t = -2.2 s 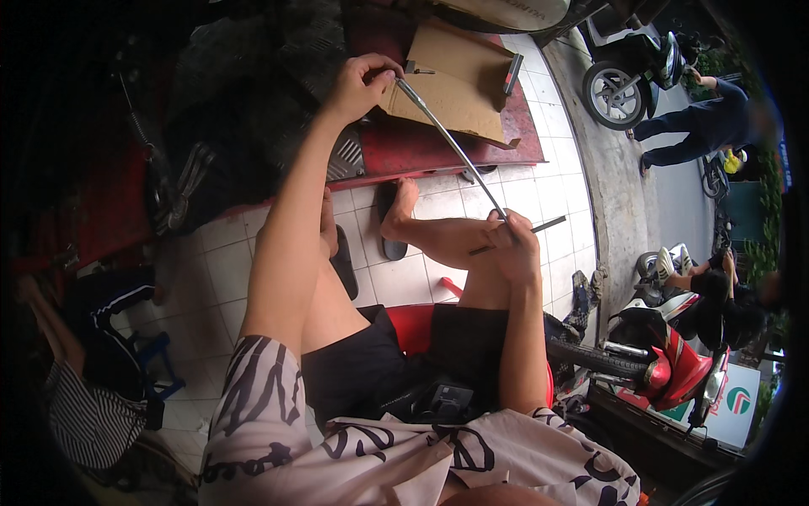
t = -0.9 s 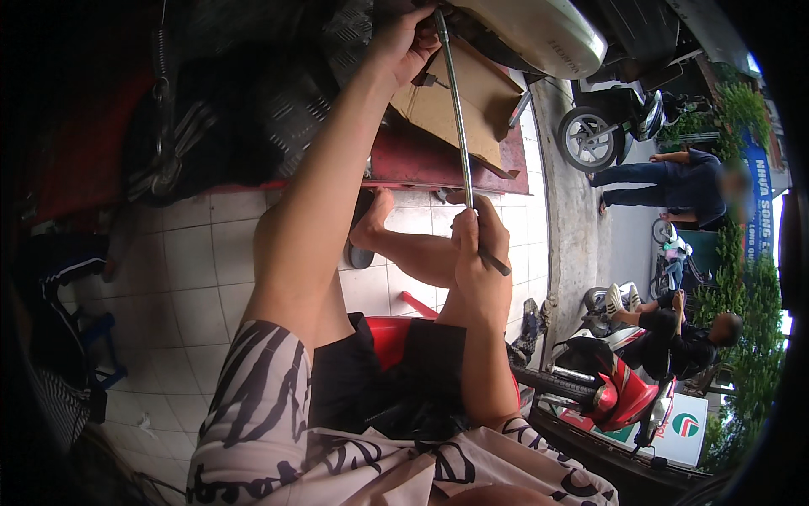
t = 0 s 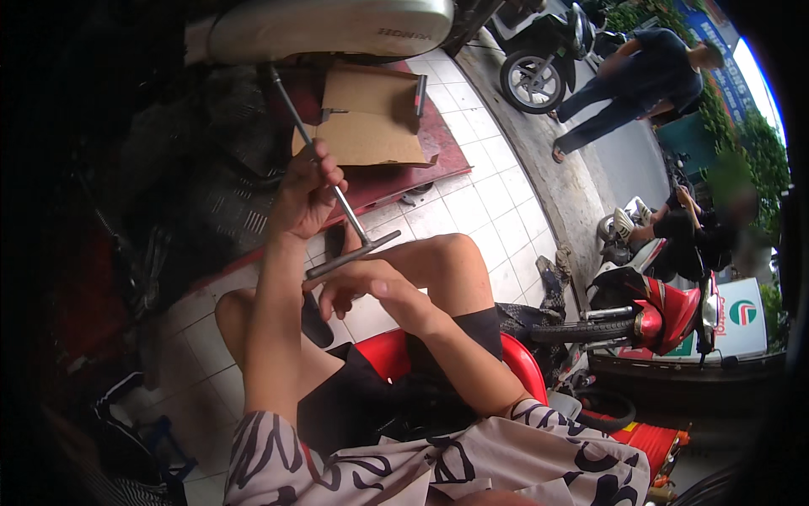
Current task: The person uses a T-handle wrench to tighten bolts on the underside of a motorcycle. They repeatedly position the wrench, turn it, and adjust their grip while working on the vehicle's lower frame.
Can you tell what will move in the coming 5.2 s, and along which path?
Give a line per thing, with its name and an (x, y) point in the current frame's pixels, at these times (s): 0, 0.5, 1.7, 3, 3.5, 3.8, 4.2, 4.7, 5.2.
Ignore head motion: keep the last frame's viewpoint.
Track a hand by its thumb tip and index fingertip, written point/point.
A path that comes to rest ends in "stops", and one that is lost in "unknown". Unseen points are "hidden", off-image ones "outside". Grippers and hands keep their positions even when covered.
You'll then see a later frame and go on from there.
chrome T-handle wrench: (321, 162) (329, 159) (314, 164) (312, 154) (308, 162) (307, 162) (304, 160) (316, 146) (323, 148)
left hand: (310, 171)/(319, 149) (316, 142)/(337, 139) (296, 130)/(315, 127) (300, 136)/(322, 134) (293, 129)/(314, 126) (292, 126)/(314, 122) (293, 124)/(314, 121) (301, 121)/(321, 118) (311, 125)/(327, 121)
right hand: (374, 285)/(305, 277) (365, 314)/(338, 277) (358, 321)/(318, 259) (363, 281)/(358, 208) (344, 319)/(312, 263) (350, 311)/(313, 252) (348, 317)/(314, 247) (368, 282)/(366, 201) (379, 254)/(372, 200)

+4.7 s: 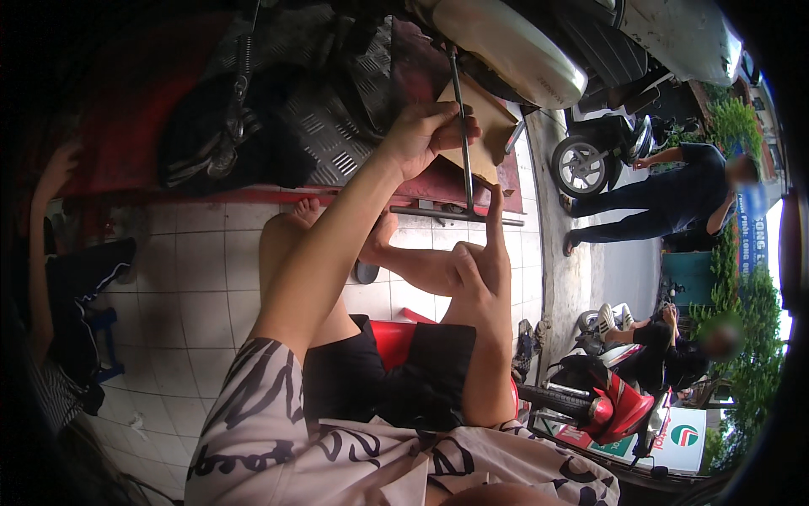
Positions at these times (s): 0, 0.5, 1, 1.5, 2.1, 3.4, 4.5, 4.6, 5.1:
chrome T-handle wrench: (463, 132) (455, 136) (450, 140) (444, 134) (517, 179) (521, 183) (511, 172) (511, 171) (520, 164)
small bolt: hidden hidden hidden hidden (460, 115) (511, 105) (506, 83) (505, 82) hidden
left hand: (452, 105)/(466, 112) (452, 112)/(464, 117) (450, 107)/(461, 115) (433, 94)/(448, 103) (428, 130)/(427, 130) (507, 102)/(507, 104) (500, 84)/(501, 87) (500, 83)/(500, 86) (509, 157)/(514, 161)
right hand: (457, 259)/(483, 195) (457, 244)/(473, 198) (436, 220)/(442, 198) (411, 200)/(429, 216) (551, 223)/(533, 222) (534, 232)/(527, 226) (536, 219)/(523, 206) (535, 218)/(523, 205) (522, 202)/(516, 185)

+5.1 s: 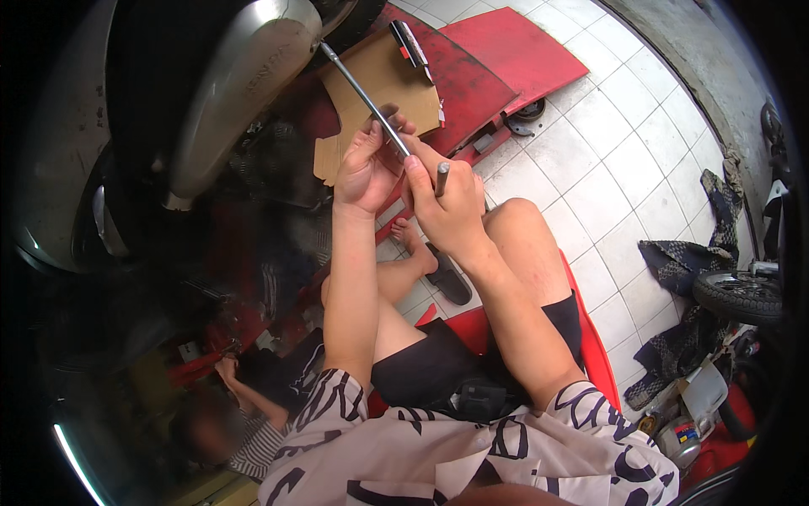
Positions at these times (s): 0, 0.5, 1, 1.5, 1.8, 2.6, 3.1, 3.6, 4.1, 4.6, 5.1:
chrome T-handle wrench: (379, 116) (417, 99) (398, 107) (398, 110) (394, 110) (400, 107) (396, 105) (395, 100) (405, 96) stops
left hand: (368, 125)/(389, 107) (416, 106)/(430, 100) (408, 103)/(428, 92) (400, 95)/(413, 84) (391, 89)/(404, 79) (379, 84)/(393, 74) (427, 107)/(437, 101) (417, 96)/(430, 89) (417, 93)/(432, 85) (407, 90)/(423, 81) (400, 89)/(415, 80)
right hand: (411, 160)/(398, 143) (537, 168)/(553, 124) (459, 206)/(449, 182) (473, 229)/(459, 164) (462, 238)/(440, 172) (460, 201)/(459, 188) (468, 180)/(448, 141) (468, 246)/(439, 174) (480, 242)/(454, 180) (488, 219)/(471, 139) (476, 247)/(460, 200)

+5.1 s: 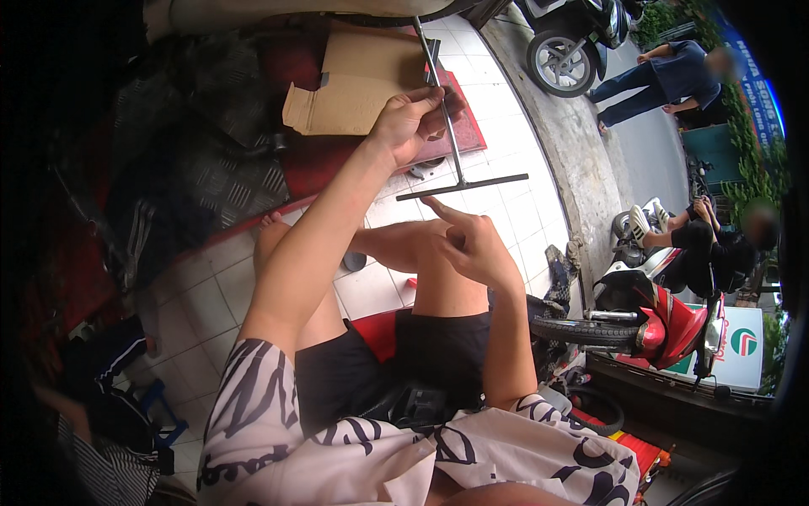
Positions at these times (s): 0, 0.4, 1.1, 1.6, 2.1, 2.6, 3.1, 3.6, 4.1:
chrome T-handle wrench: (444, 104) (442, 102) (445, 103) (447, 99) (472, 97) (414, 164) (351, 156) (326, 144) (311, 139)
left hand: (436, 92)/(450, 93) (437, 89)/(450, 90) (435, 88)/(449, 88) (436, 81)/(452, 83) (430, 83)/(453, 98) (422, 164)/(431, 181) (349, 157)/(360, 166) (325, 145)/(335, 151) (311, 138)/(331, 143)
right hand: (443, 242)/(435, 200) (443, 234)/(443, 183) (478, 190)/(485, 193) (472, 138)/(438, 123) (499, 163)/(474, 136) (464, 262)/(438, 220) (540, 406)/(538, 365) (478, 375)/(472, 360) unknown

